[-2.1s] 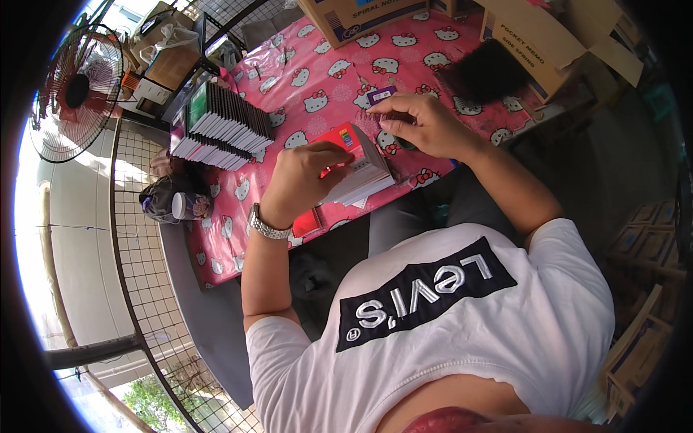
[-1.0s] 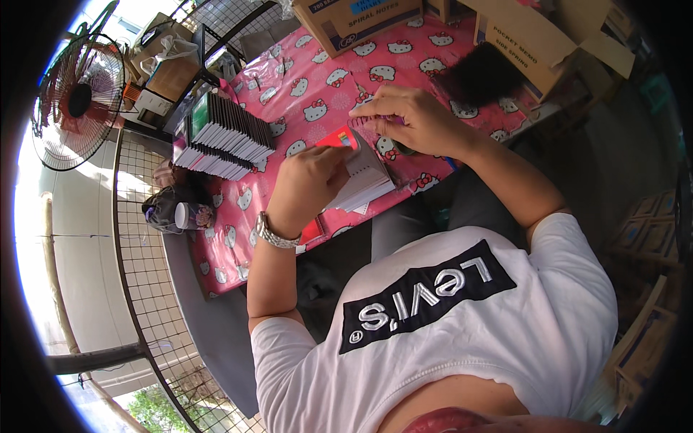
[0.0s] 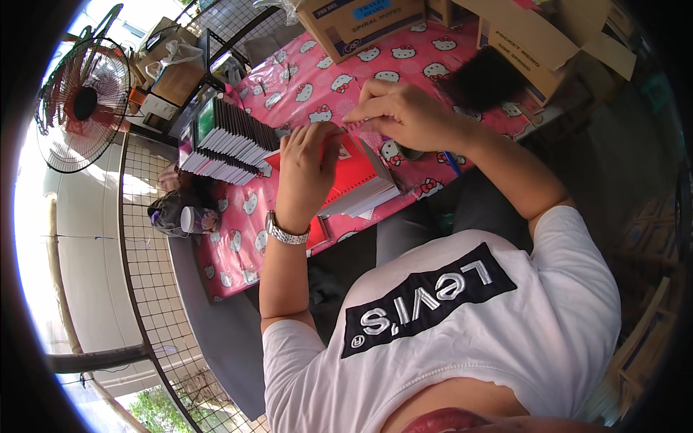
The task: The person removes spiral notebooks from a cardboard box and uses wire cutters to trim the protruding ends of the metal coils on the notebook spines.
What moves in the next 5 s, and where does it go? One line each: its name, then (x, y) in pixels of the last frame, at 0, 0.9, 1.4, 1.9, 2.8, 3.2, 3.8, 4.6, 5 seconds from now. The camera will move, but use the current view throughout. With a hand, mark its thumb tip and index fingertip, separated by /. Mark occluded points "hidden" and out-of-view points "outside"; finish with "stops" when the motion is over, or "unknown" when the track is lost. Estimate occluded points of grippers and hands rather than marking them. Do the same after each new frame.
red pocket notebook: (325, 149) (350, 149) (333, 157) (332, 161) (331, 155) (320, 137) (302, 127) (285, 214) (313, 231)
dark green rubber pad: (410, 152) (406, 150) (367, 105) (348, 124) (356, 107) (408, 142) stops
blue-handled wire cutters: (452, 161) (452, 161) (452, 161) (452, 161) (452, 161) (443, 153) (325, 174) (438, 159) (448, 158)
black spiral coil: (366, 124) (390, 146) (380, 140) (355, 137) (329, 136) (312, 127) (304, 119) (278, 208) (298, 217)
left hand: (336, 142)/(335, 128) (345, 152)/(342, 138) (336, 157)/(323, 146) (313, 162)/(303, 148) (300, 160)/(292, 153) (293, 158)/(296, 156) (294, 165)/(285, 148) (272, 229)/(271, 225) (308, 214)/(298, 199)
right hand: (370, 124)/(348, 119) (401, 150)/(413, 133) (375, 111)/(343, 123) (357, 119)/(328, 119) (363, 125)/(364, 116) (443, 161)/(446, 140) (356, 191)/(329, 149) (444, 163)/(435, 142) (432, 140)/(429, 125)

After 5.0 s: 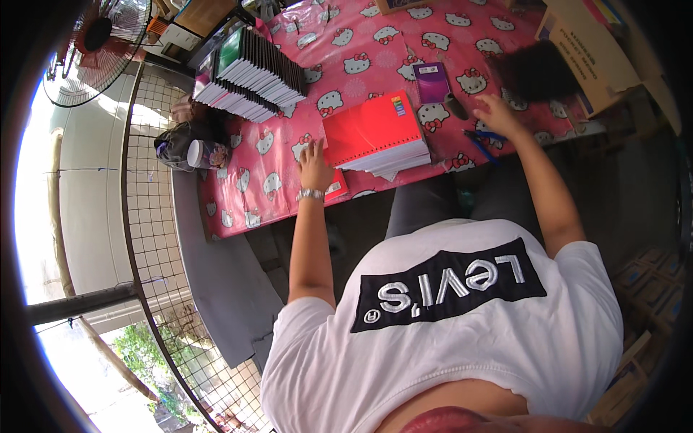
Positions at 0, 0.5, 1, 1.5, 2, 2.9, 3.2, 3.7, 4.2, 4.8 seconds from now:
red pocket notebook: (330, 181) (321, 176) (361, 191) stops
red pocket notebook: (371, 128) (371, 128) (371, 128) (371, 128) (369, 122) (395, 117) (396, 116) (399, 115) (395, 109) (407, 107)
dark green rubber pad: (456, 107) (437, 128) (448, 128) stops
black spiral coil: (317, 163) (336, 176) (342, 175) (342, 175) (342, 175) (342, 175) (342, 175) (342, 175) hidden hidden
black spiral coil: hidden hidden hidden hidden hidden (430, 121) (432, 128) (429, 129) (443, 95) (451, 99)
left hand: (327, 162)/(320, 144) (321, 174)/(311, 159) (295, 133)/(296, 112) (397, 152)/(397, 126) (389, 148)/(398, 128) (388, 143)/(394, 129) (384, 137)/(390, 126) (382, 139)/(388, 127) (369, 108)/(376, 91) (395, 102)/(396, 91)
right hand: (474, 116)/(475, 100) (440, 138)/(443, 116) (503, 82)/(505, 75) (506, 85)/(505, 74) (511, 56)/(506, 42) (436, 140)/(422, 117) (435, 145)/(423, 129) (433, 143)/(424, 133) (447, 100)/(430, 86) (452, 103)/(433, 91)

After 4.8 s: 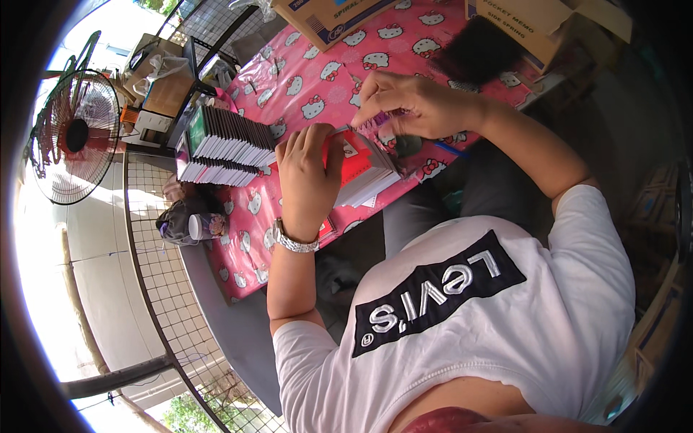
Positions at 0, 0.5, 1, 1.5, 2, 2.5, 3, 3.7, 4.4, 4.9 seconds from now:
dark green rubber pad: (408, 145) (405, 148) (402, 151) (399, 153) (356, 98) (346, 105) (330, 121) (316, 109) (311, 120) (301, 98)
black spiral coil: (377, 120) (372, 140) (353, 138) (383, 154) (391, 122) (389, 124) (344, 132) (353, 115) (346, 118) (342, 111)
left hand: (335, 140)/(331, 131) (347, 155)/(340, 136) (345, 157)/(337, 136) (337, 161)/(339, 149) (345, 145)/(325, 138) (340, 151)/(321, 137) (310, 156)/(294, 151) (310, 151)/(298, 150) (310, 149)/(295, 151) (312, 146)/(294, 140)
right hand: (379, 123)/(357, 121) (377, 151)/(356, 131) (365, 153)/(358, 132) (405, 152)/(399, 138) (339, 92)/(335, 113) (330, 120)/(329, 125) (309, 130)/(315, 131) (296, 111)/(299, 125) (284, 117)/(282, 126) (283, 108)/(306, 114)

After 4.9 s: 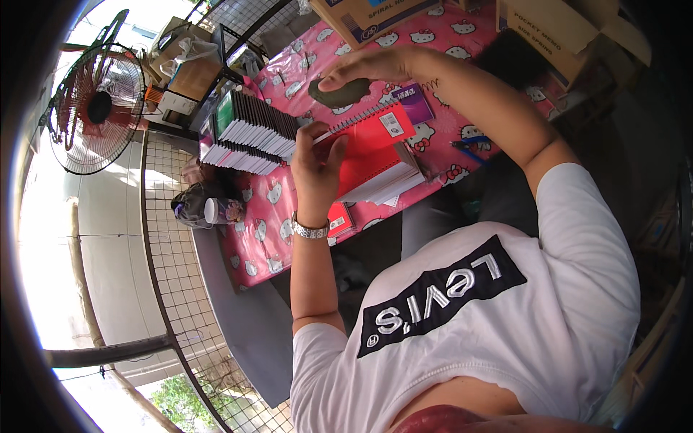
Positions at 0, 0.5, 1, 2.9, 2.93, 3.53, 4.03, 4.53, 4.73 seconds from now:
red pocket notebook: (370, 133) (373, 130) (375, 141) (289, 169) (287, 179) (331, 213) (336, 215) (345, 218) (345, 218)
red pocket notebook: (367, 168) (367, 168) (367, 168) (367, 168) (367, 168) (367, 168) (367, 168) (375, 147) (372, 147)
dark green rubber pad: (339, 91) (344, 99) (345, 119) (430, 131) stops
blue-handled wire cutters: (468, 146) (468, 146) (468, 146) (430, 107) (436, 101) (482, 138) stops
black spiral coil: (377, 108) (381, 97) (369, 127) (269, 168) (267, 181) (347, 212) (350, 213) (355, 214) (355, 214)
black spiral coil: hidden hidden hidden hidden hidden hidden (470, 62) (416, 96) (411, 110)
left hand: (345, 139)/(327, 131) (342, 138)/(332, 139) (347, 144)/(332, 143) (282, 196)/(275, 189) (278, 204)/(273, 198) (326, 229)/(319, 229) (379, 181)/(375, 158) (374, 175)/(374, 158) (370, 173)/(372, 157)
right hand: (322, 98)/(341, 107) (328, 97)/(338, 107) (329, 129)/(334, 130) (425, 127)/(422, 99) (438, 118)/(438, 92) (489, 90)/(492, 84) (472, 63)/(470, 55) (429, 107)/(408, 89) (422, 127)/(402, 114)

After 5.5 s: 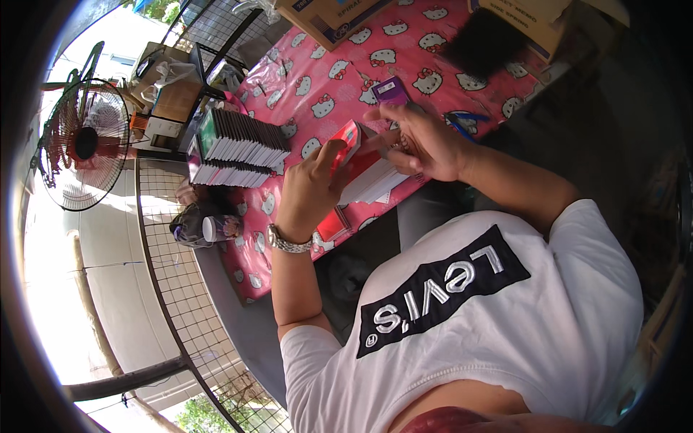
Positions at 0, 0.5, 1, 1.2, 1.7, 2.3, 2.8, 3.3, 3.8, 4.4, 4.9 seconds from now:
red pocket notebook: (341, 148) (338, 139) (354, 138) (340, 150) (351, 149) (343, 139) (346, 139) (344, 143) (349, 132) (347, 131) (334, 136)
dark green rubber pad: (411, 123) (411, 123) (411, 123) (411, 123) (381, 112) (366, 109) (350, 93) (340, 103) (322, 100) (333, 102) (409, 106)
black spiral coil: (398, 139) (370, 111) (368, 135) (399, 136) (411, 131) (412, 135) (387, 116) (354, 123) (342, 119) (331, 122) (326, 122)
left hand: (344, 163)/(342, 148) (337, 143)/(338, 132) (355, 147)/(351, 131) (347, 155)/(343, 141) (344, 146)/(329, 138) (340, 155)/(324, 147) (341, 146)/(323, 138) (319, 151)/(310, 142) (319, 148)/(310, 138) (314, 148)/(304, 140) (307, 150)/(301, 141)
right hand: (387, 111)/(366, 121) (380, 111)/(361, 107) (384, 135)/(365, 119) (362, 112)/(350, 109) (410, 136)/(405, 121) (364, 120)/(363, 104) (355, 95)/(333, 102) (339, 100)/(327, 111) (329, 105)/(318, 112) (336, 107)/(340, 105) (458, 143)/(456, 118)

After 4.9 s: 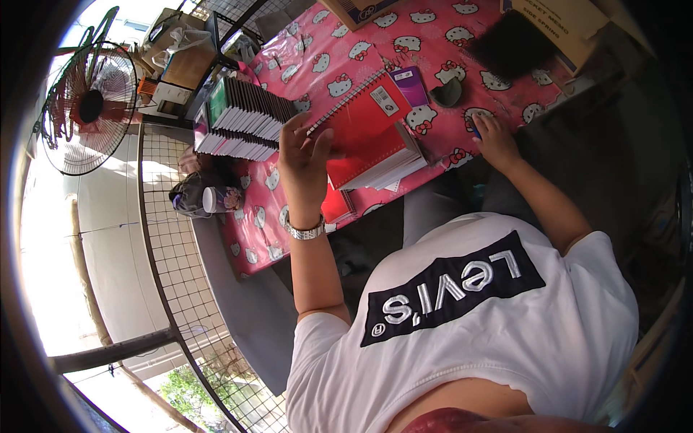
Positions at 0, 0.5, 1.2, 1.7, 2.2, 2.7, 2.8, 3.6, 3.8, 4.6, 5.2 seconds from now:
red pocket notebook: (361, 116) (363, 109) (270, 171) (330, 196) (349, 206) stops
red pocket notebook: (366, 157) (366, 157) (366, 157) (366, 157) (366, 157) (370, 133) (369, 133) (359, 125) (358, 124) (360, 126) (372, 130)
blue-handled wire cutters: (476, 128) (356, 157) (426, 108) (461, 141) stops
black spiral coil: (346, 101) (353, 98) (272, 161) (311, 178) (350, 196) hidden hidden hidden hidden hidden hidden
black spiral coil: hidden hidden hidden hidden hidden (414, 77) (409, 77) (419, 108) (385, 112) (401, 112) (423, 118)
left hand: (323, 127)/(317, 117) (323, 139)/(318, 127) (260, 161)/(257, 160) (330, 193)/(314, 176) (305, 162)/(288, 150) (374, 161)/(375, 144) (374, 162)/(375, 144) (355, 126)/(353, 110) (355, 124)/(353, 111) (369, 129)/(369, 116) (367, 132)/(367, 117)
right hand: (474, 140)/(475, 115) (365, 175)/(350, 141) (417, 117)/(411, 94) (480, 75)/(483, 66) (497, 54)/(497, 48) (441, 99)/(414, 81) (440, 106)/(410, 85) (414, 112)/(397, 88) (391, 127)/(373, 115) (407, 119)/(395, 108) (392, 59)/(388, 56)

